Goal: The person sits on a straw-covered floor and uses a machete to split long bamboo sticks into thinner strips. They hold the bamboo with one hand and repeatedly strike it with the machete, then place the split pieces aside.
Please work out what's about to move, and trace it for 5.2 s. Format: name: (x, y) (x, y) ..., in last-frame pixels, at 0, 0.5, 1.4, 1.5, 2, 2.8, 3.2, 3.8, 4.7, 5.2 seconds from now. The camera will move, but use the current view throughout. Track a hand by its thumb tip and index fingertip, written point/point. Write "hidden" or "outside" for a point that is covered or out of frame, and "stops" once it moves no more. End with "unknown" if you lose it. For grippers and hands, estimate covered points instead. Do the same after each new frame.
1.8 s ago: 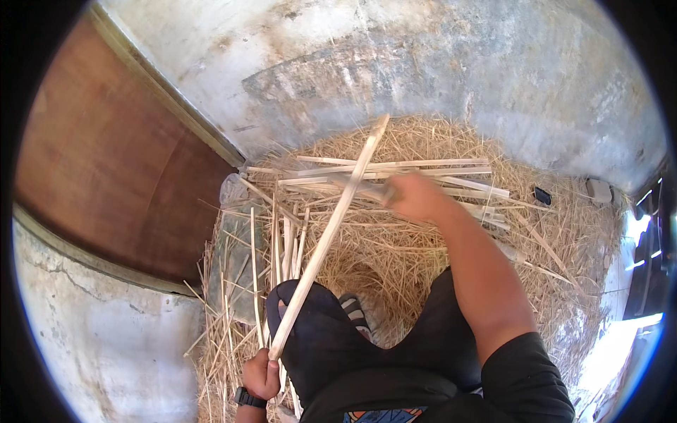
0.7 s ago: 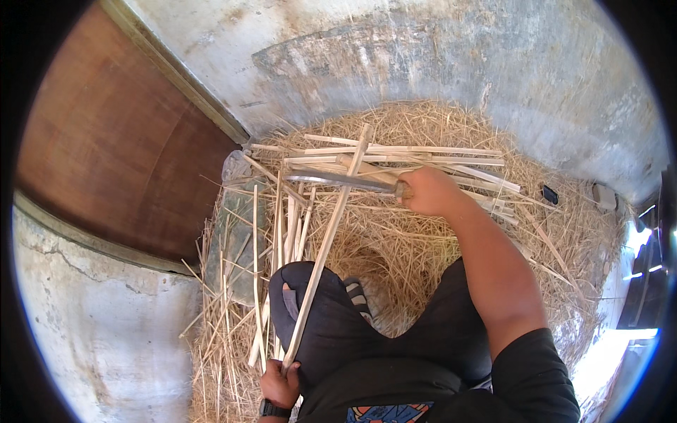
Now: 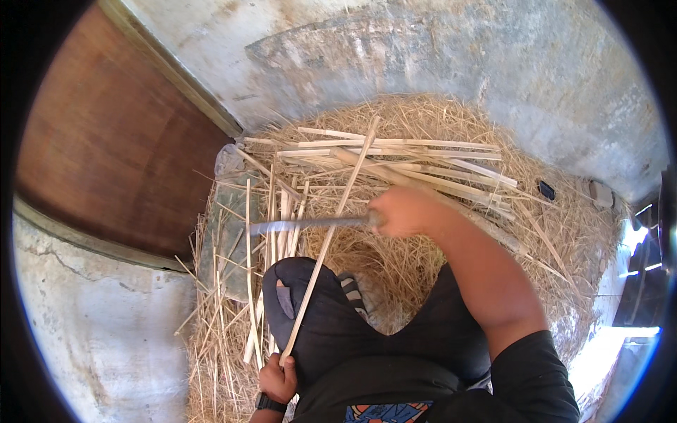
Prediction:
long bamboo strip: (330, 235) (335, 232) (337, 229) (337, 227) (342, 230) (339, 224) (338, 222) (336, 220) (327, 207) (329, 212)
machete: (317, 222) (348, 159) (346, 162) (330, 200) (326, 226) (350, 152) (329, 185) (372, 129) (433, 203) (386, 245)
right hand: (378, 231)/(377, 222) (398, 197)/(400, 187) (409, 189)/(409, 178) (396, 206)/(396, 196) (392, 217)/(388, 205) (399, 190)/(400, 179) (393, 196)/(389, 193) (409, 171)/(412, 161) (439, 210)/(450, 202) (409, 257)/(412, 252)

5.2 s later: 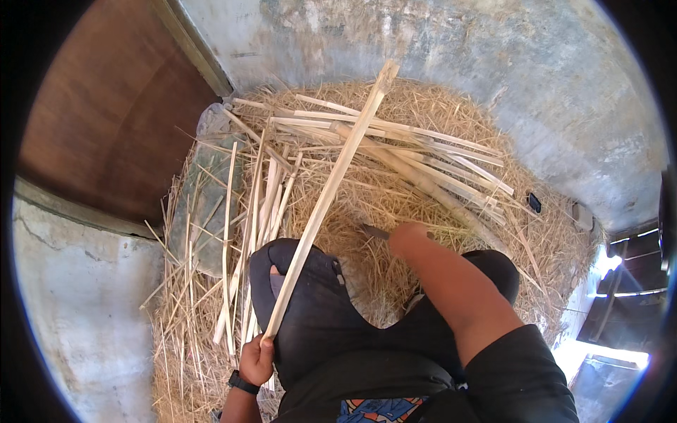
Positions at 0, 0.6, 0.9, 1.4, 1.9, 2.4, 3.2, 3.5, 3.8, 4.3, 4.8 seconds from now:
long bamboo strip: (328, 190) (332, 191) (341, 193) (342, 188) (341, 192) (332, 184) (300, 173) (281, 129) (371, 164) (362, 169) (388, 158)
machete: (379, 233) (406, 220) (384, 226) (406, 223) (379, 235) (428, 220) (511, 132) (516, 128) (530, 142) (498, 160) (417, 94)
left hand: (269, 339)/(276, 346) (269, 340)/(274, 350) (270, 344)/(274, 357) (273, 342)/(278, 352) (273, 344)/(278, 351) (271, 341)/(277, 347) (250, 345)/(259, 357) (235, 359)/(250, 374) (281, 352)/(282, 362) (282, 336)/(284, 344) (301, 294)/(293, 304)
right hand: (402, 247)/(405, 243) (431, 226)/(441, 221) (406, 240)/(407, 234) (434, 231)/(433, 225) (393, 272)/(395, 267) (458, 227)/(477, 230) (499, 184)/(495, 182) (501, 182)/(498, 182) (518, 187)/(509, 189) (485, 203)/(493, 189) (447, 162)/(454, 151)

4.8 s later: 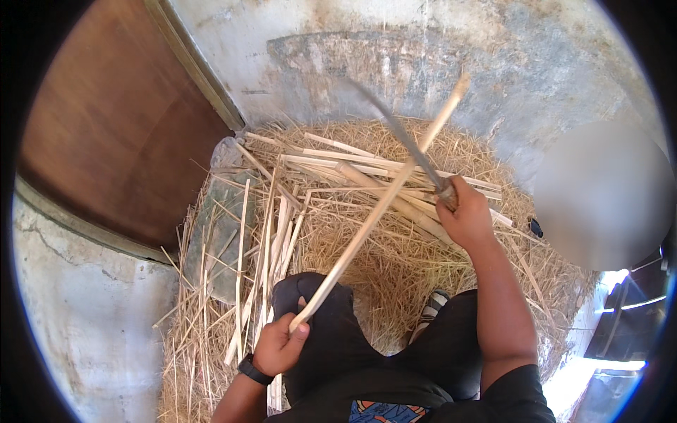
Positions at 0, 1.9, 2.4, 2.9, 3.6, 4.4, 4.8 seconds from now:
long bamboo strip: (383, 204) (361, 209) (361, 211) (359, 215) (369, 215) (363, 219) (378, 240)
machete: (407, 143) (353, 196) (331, 236) (329, 242) (331, 277) (354, 207) (374, 175)
left hand: (307, 325)/(301, 334) (298, 340)/(302, 353) (315, 345)/(310, 334) (316, 344)/(310, 337) (320, 347)/(309, 347) (309, 344)/(306, 344) (306, 360)/(299, 362)
right hand: (436, 205)/(443, 194) (412, 241)/(410, 225) (404, 256)/(399, 242) (402, 259)/(395, 248) (408, 275)/(402, 260) (409, 243)/(408, 227) (401, 245)/(397, 229)

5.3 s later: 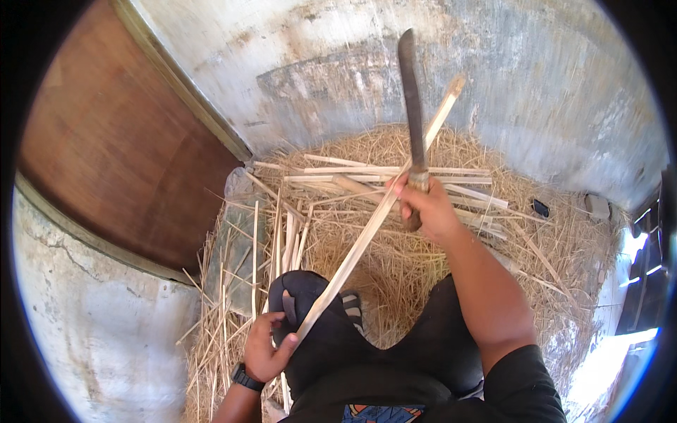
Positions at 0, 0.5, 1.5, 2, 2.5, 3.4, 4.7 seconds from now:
long bamboo strip: (383, 209) (387, 233) (342, 221) (337, 223) (342, 225) (351, 230) (359, 223)
machete: (415, 127) (445, 129) (312, 283) (318, 252) (334, 219) (338, 220) (321, 296)
left hand: (295, 337)/(281, 316) (294, 371)/(282, 371) (290, 367)/(291, 377) (292, 364)/(292, 374) (299, 365)/(290, 373) (301, 366)/(288, 371) (291, 365)/(285, 375)
right hand: (395, 189)/(396, 185) (424, 166)/(426, 164) (372, 277)/(366, 267) (368, 265)/(369, 256) (387, 241)/(383, 233) (391, 247)/(387, 236) (376, 278)/(370, 266)

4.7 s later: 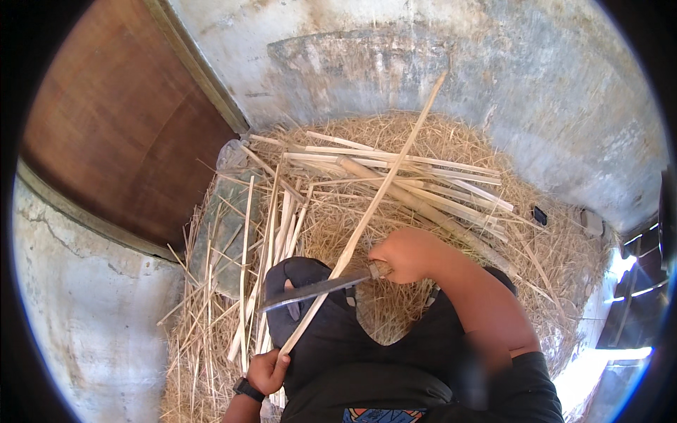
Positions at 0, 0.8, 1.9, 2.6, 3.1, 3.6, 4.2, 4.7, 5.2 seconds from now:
machete: (328, 286) (381, 176) (332, 248) (368, 193) (380, 184) (367, 201) (384, 176) (368, 196) (354, 217)
right hand: (389, 270)/(383, 257) (414, 219)/(415, 206) (393, 262)/(393, 242) (407, 241)/(411, 227) (415, 231)/(417, 218) (408, 238)/(408, 221) (413, 220)/(416, 207) (406, 233)/(410, 218) (401, 247)/(403, 227)

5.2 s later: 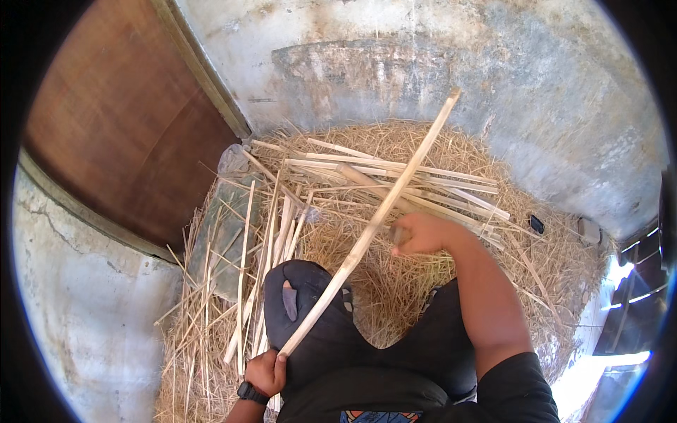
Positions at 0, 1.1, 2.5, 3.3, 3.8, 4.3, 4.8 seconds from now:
long bamboo strip: (377, 220) (367, 220) (373, 250) (356, 211) (350, 214) (348, 214) (335, 211)
machete: (349, 223) (408, 161) (357, 227) (336, 234) (320, 258) (319, 247) (329, 211)
right hand: (395, 253)/(397, 233) (417, 210)/(421, 202) (406, 245)/(401, 227) (384, 260)/(383, 244) (385, 270)/(380, 260) (378, 266)/(378, 255) (383, 244)/(384, 236)

